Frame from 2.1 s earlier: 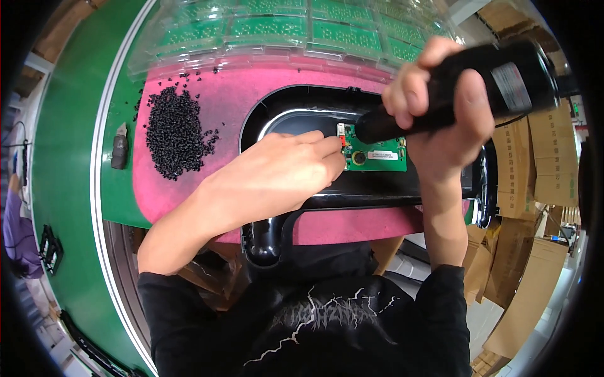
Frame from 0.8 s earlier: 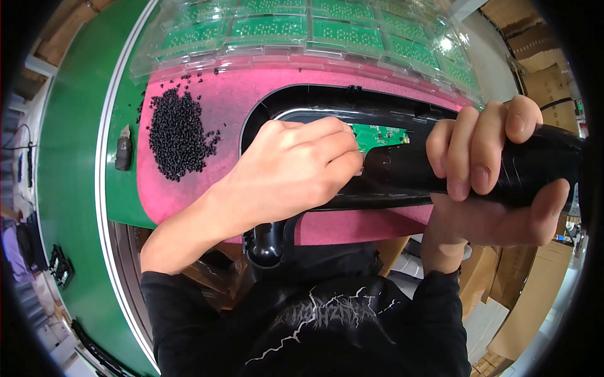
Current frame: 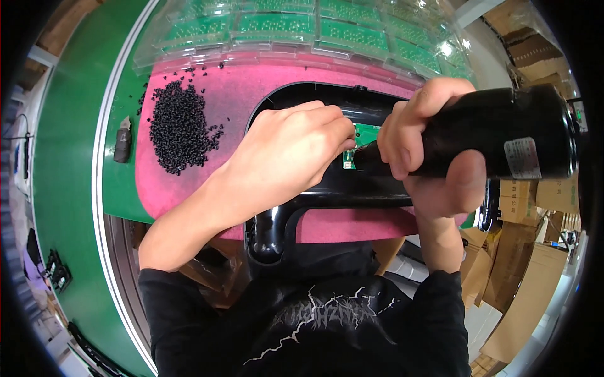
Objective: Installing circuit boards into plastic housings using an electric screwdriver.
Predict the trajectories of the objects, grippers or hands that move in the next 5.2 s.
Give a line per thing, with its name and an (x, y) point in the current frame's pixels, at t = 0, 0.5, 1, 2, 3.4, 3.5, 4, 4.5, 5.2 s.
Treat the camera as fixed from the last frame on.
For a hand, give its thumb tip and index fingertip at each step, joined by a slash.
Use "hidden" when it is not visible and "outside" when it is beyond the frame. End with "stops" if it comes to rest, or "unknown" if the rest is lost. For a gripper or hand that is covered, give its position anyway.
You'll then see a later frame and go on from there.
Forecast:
black electric screwdriver: (467, 137) (479, 185) (505, 175) (479, 109) (458, 102) stops
black plastic housing with circuit board: (363, 182) (363, 182) (363, 182) (373, 196) hidden hidden hidden hidden hidden
clear plastic tray: (307, 30) (307, 30) (307, 30) (307, 30) outside outside hidden (515, 361) outside
left hand: (340, 149)/(338, 137) (346, 169)/(347, 152) (328, 141)/(312, 100) (314, 146)/(304, 137) (55, 205)/(52, 206) (54, 205)/(44, 206) (183, 146)/(175, 113) (425, 226)/(432, 228) (445, 246)/(449, 251)
right hand: (478, 162)/(415, 100) (554, 274)/(542, 166) (546, 197)/(510, 135) (525, 126)/(508, 114) (474, 29)/(481, 13) (502, 21)/(513, 16) unknown

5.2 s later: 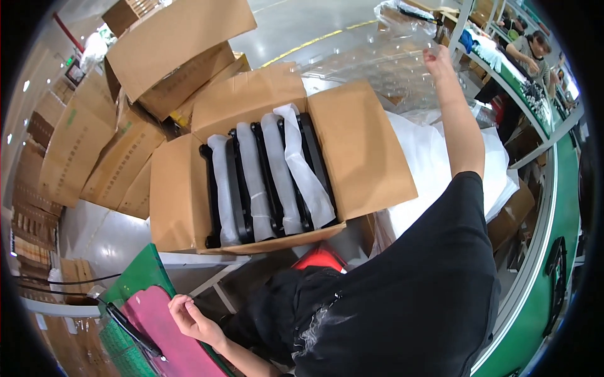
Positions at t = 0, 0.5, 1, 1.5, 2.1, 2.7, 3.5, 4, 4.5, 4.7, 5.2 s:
clear plastic tray: (373, 66) (425, 104) (425, 104) (425, 104) hidden hidden hidden hidden hidden hidden hidden
black plastic housing: (318, 165) (318, 165) (305, 132) (313, 141) (230, 85) (190, 355) (213, 364) stops
left hand: (186, 302)/(185, 297) (199, 293)/(199, 290) (225, 318)/(224, 314) (254, 308)/(253, 305) (257, 309)/(252, 306) outside outside outside outside outside outside
right hand: (435, 43)/(434, 44) (428, 55)/(440, 59) (307, 153)/(312, 144) (310, 144)/(320, 131) (255, 42)/(241, 22) (161, 362)/(156, 360) outside outside/(170, 375) (189, 362)/(185, 363) (195, 366)/(183, 368) (195, 357)/(178, 366)

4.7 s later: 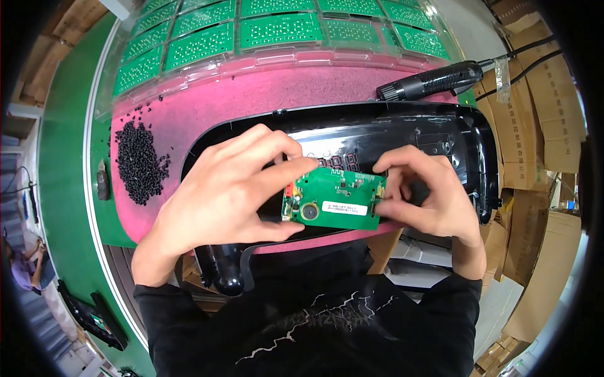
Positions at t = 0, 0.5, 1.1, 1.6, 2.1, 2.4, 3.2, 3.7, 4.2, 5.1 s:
black electric screwdriver: (431, 82) (431, 82) (431, 82) (431, 82) (439, 45) (367, 18) (462, 148) (459, 184) (450, 201) (477, 134)
green circuit board: (334, 198) (327, 167) stops
bunch of small black screws: hidden hidden hidden hidden hidden hidden (271, 188) (295, 150) (290, 174) (341, 159)
left hand: (287, 223)/(312, 167) (286, 203)/(295, 144) (287, 199)/(293, 146) (269, 167)/(255, 124) (145, 129)/(142, 113) (137, 121)/(136, 118) (271, 167)/(280, 152) (279, 153)/(289, 120) (284, 189)/(304, 128) (289, 188)/(285, 178)
right hand: (381, 209)/(381, 168) (378, 187)/(377, 143) (377, 185)/(376, 144) (429, 143)/(433, 89) (472, 43)/(483, 27) (358, 23)/outside unknown

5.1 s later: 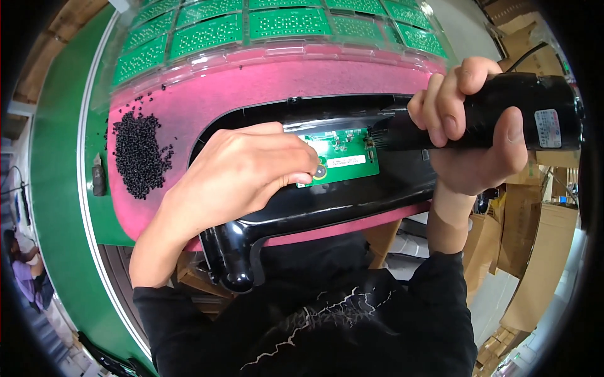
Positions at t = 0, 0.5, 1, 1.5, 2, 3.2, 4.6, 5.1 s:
black electric screwdriver: (481, 118) (472, 98) (456, 174) (439, 177) (421, 118) (438, 153) (433, 169) (447, 174)
bunch of small black screws: (370, 141) (366, 142) (332, 160) (311, 162) (273, 152) (291, 167) (300, 183) (306, 176)
left hand: (307, 179)/(302, 169) (301, 175)/(296, 168) (308, 177)/(298, 163) (301, 172)/(291, 158) (284, 136)/(276, 132) (295, 155)/(291, 143) (306, 172)/(321, 141) (309, 175)/(315, 152)
right hand: (524, 122)/(457, 75) (510, 106)/(445, 71) (567, 234)/(550, 151) (561, 265)/(541, 138) (507, 126)/(394, 67) (568, 216)/(505, 113) (562, 234)/(520, 144) (572, 239)/(537, 151)

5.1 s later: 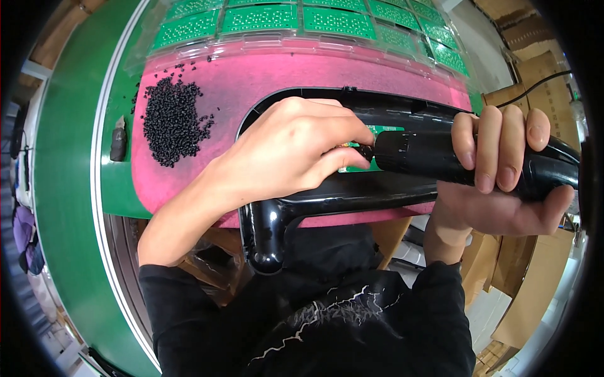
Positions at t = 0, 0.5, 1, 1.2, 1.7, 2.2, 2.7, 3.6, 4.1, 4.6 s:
black electric screwdriver: (477, 160) (469, 154) (470, 157) (469, 158) (499, 172) (499, 183) (506, 159) (467, 92) (451, 80) (451, 80)
black plastic housing: (363, 179) (363, 179) (363, 179) (363, 179) (363, 179) (363, 179) (363, 179) (389, 167) outside (56, 149)
green circuit board: (373, 149) (373, 149) (373, 149) (373, 149) (373, 149) (373, 149) (373, 149) (372, 157) (151, 127) (97, 153)
black plastic housing: hidden hidden hidden hidden hidden hidden hidden hidden (475, 219) (446, 226)
bunch of small black screws: (365, 152) (356, 160) hidden hidden hidden hidden hidden hidden hidden hidden
left hand: (353, 158)/(364, 137) (351, 118)/(339, 117) (344, 132)/(344, 125) (348, 143)/(348, 135) (346, 161)/(343, 147) (354, 174)/(360, 146) (332, 174)/(351, 134) (307, 120)/(307, 99) (72, 174)/(66, 157) (38, 198)/(44, 183)
right hand: (570, 211)/(540, 142) (538, 176)/(471, 117) (448, 207)/(422, 132) (438, 235)/(401, 145) (570, 215)/(537, 152) (567, 240)/(546, 172) (538, 177)/(498, 131) (508, 100)/(496, 91) (528, 221)/(533, 221) (434, 218)/(437, 222)

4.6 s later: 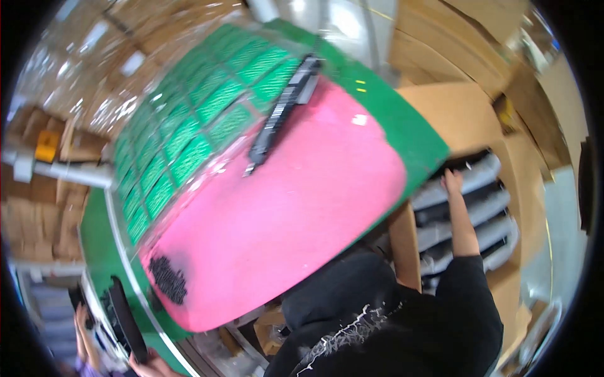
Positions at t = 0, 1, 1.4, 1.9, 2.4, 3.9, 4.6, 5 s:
black plastic housing: (125, 320) (125, 340) stops
green circuit board: (145, 316) (130, 345) stops
black plastic housing: (462, 163) (441, 157) (463, 145) (506, 117) (313, 199) (269, 220) stops
green circuit board: hidden hidden hidden (183, 142) (183, 142) (205, 207) (246, 234) (242, 221)
left hand: (129, 351)/(129, 342) (100, 351)/(79, 349) unknown
right hand: (444, 168)/(451, 169) (436, 141)/(436, 147) (454, 1)/outside (470, 158)/(474, 160) (395, 184)/(386, 181) (226, 232)/(191, 159) (298, 237)/(270, 202) (289, 217)/(261, 189)

